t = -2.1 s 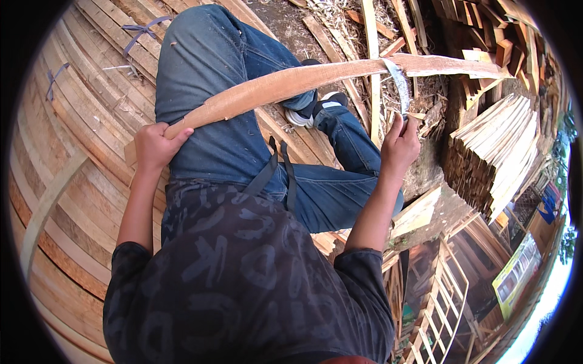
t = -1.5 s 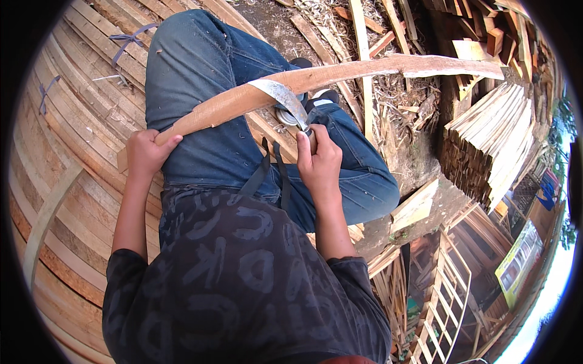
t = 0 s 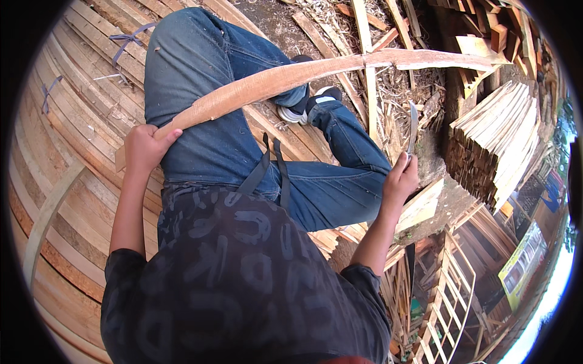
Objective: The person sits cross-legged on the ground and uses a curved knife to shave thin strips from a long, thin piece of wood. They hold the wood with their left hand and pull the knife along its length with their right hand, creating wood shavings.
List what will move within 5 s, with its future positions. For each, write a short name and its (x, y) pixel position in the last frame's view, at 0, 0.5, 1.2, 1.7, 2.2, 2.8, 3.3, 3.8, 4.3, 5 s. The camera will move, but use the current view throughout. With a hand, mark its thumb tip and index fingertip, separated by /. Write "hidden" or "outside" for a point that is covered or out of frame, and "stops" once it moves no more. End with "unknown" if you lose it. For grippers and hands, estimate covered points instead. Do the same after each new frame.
long thin wooden slat: (312, 70) (306, 69) (308, 69) (306, 77) (304, 82) (302, 84) (294, 85) (295, 84) (279, 77) (299, 82)
curved knife with wooden handle: (412, 138) (392, 79) (299, 125) (335, 95) (343, 101) (316, 109) (290, 127) (304, 113) (315, 98) (335, 102)
left hand: (181, 130)/(153, 145) (182, 130)/(155, 145) (182, 135)/(150, 148) (179, 134)/(146, 145) (176, 134)/(146, 145) (176, 132)/(147, 142) (177, 131)/(148, 137) (175, 129)/(151, 129) (180, 128)/(150, 141) (181, 130)/(151, 137)
right hand: (405, 151)/(401, 157) (386, 98)/(394, 110) (297, 143)/(302, 144) (331, 119)/(339, 120) (350, 119)/(359, 121) (307, 131)/(321, 127) (300, 147)/(310, 137) (303, 134)/(312, 137) (322, 117)/(336, 130) (331, 125)/(342, 137)

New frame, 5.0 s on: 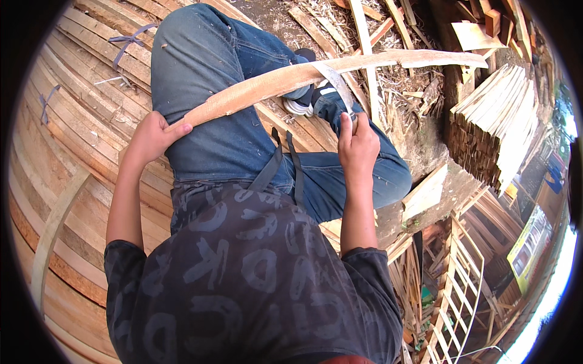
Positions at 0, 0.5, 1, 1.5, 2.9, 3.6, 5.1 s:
long thin wooden slat: (306, 74) (311, 77) (352, 62) (344, 36) (329, 112) (350, 122) (246, 120)
curved knife with wooden handle: (343, 92) (370, 93) (280, 100) (349, 115) (420, 153) (417, 148) (376, 135)
left hand: (189, 128)/(158, 137) (187, 128)/(159, 132) (185, 130)/(157, 142) (153, 120)/(131, 126) (125, 123)/(112, 103) unknown
right hand: (341, 114)/(352, 125) (366, 112)/(374, 124) (288, 120)/(307, 122) (336, 117)/(336, 117) (401, 133)/(399, 145) (394, 133)/(392, 142) (368, 129)/(359, 140)

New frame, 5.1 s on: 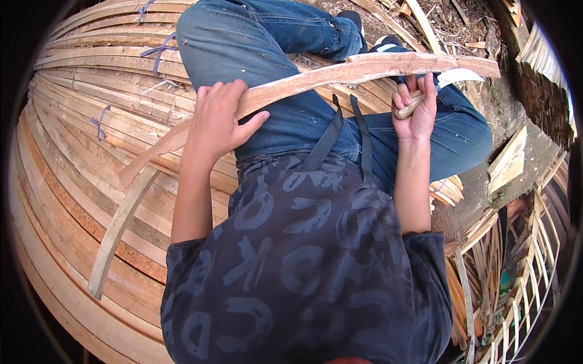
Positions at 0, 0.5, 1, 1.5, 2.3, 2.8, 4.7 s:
long thin wooden slat: (291, 86) (323, 77) (318, 74) (308, 67) (289, 61) (296, 66) (301, 41)
curved knife with wooden handle: (441, 82) (454, 86) (383, 79) (385, 80) (439, 88) (457, 70) (381, 55)
left hand: (263, 112)/(244, 96) (301, 95)/(277, 86) (312, 85)/(275, 86) (306, 78)/(273, 86) (299, 66)/(270, 84) (307, 75)/(271, 87) (291, 44)/(261, 72)
right hand: (430, 75)/(424, 90) (421, 74)/(426, 92) (383, 102)/(388, 106) (386, 104)/(401, 113) (426, 102)/(433, 109) (447, 80)/(454, 87) (373, 64)/(385, 69)

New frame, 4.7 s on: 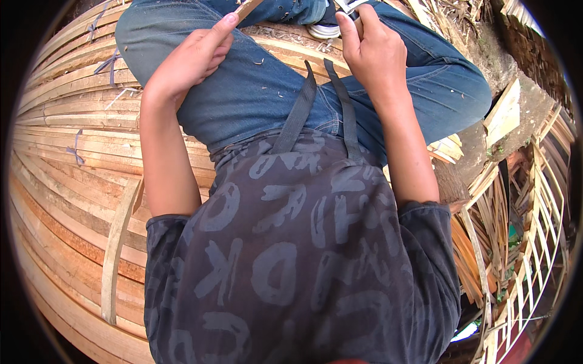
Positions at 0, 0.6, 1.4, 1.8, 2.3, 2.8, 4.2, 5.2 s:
long thin wooden slat: (244, 9) (248, 5) (257, 3) (262, 4) (256, 7) (261, 5) (243, 16) (233, 20)
curved knife with wooden handle: (347, 7) outside outside outside outside outside hidden (413, 4)
left hand: (233, 15)/(206, 55) (244, 7)/(216, 45) (247, 5)/(217, 42) (251, 6)/(221, 42) (256, 8)/(225, 45) (260, 10)/(224, 44) (260, 29)/(234, 45) (257, 26)/(223, 43)
right hand: (339, 18)/(356, 23) (346, 2)/(362, 9) (352, 4)/(368, 8) (353, 3)/(369, 4) outside/(383, 4) (350, 8)/(367, 7) outside/(365, 6) (404, 8)/(408, 21)

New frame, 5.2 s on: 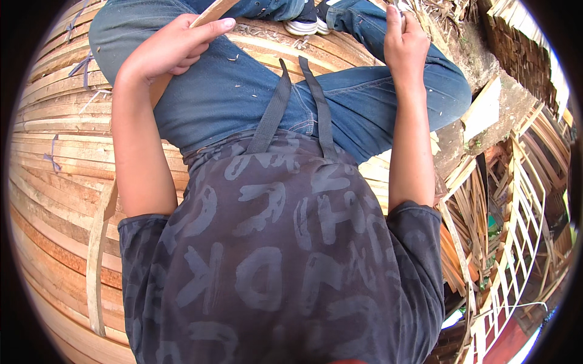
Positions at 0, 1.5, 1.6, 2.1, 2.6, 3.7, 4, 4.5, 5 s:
long thin wooden slat: (211, 15) (212, 17) (214, 16) (216, 13) (215, 11) (225, 9) (212, 5) (233, 1) (253, 10)
curved knife with wooden handle: (401, 6) outside outside outside (430, 5) outside (432, 2) outside outside
left hand: (236, 22)/(199, 39) (238, 37)/(209, 38) (237, 37)/(210, 39) (239, 35)/(211, 37) (235, 33)/(216, 36) (235, 25)/(207, 34) (224, 22)/(195, 37) (235, 20)/(206, 38) (243, 31)/(222, 49)
right hand: (392, 9)/(394, 23) outside outside outside (421, 13)/(428, 27) outside (424, 19)/(421, 25) (375, 9)/(375, 24) (366, 3)/(387, 15)

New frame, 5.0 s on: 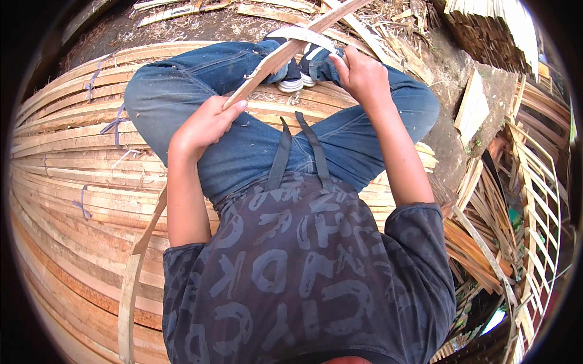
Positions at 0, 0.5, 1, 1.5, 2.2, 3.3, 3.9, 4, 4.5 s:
long thin wooden slat: (251, 85) (253, 92) (307, 131) (311, 134) (312, 128) (306, 123) (311, 119) (308, 120) (278, 109)
curved knife with wooden handle: (323, 43) (395, 21) (442, 110) (385, 127) (389, 127) (383, 129) (459, 131) (466, 144) (389, 110)
left hand: (247, 103)/(234, 119) (249, 109)/(236, 125) (282, 145)/(262, 152) (268, 156)/(254, 159) (266, 153)/(249, 157) (256, 154)/(236, 161) (255, 151)/(231, 166) (253, 152)/(229, 166) (224, 161)/(201, 179)
right hand: (330, 58)/(348, 61) (401, 40)/(407, 54) (432, 123)/(429, 132) (386, 148)/(397, 159) (395, 150)/(405, 161) (384, 151)/(394, 155) (441, 142)/(435, 155) (456, 153)/(447, 167) (385, 130)/(389, 140)

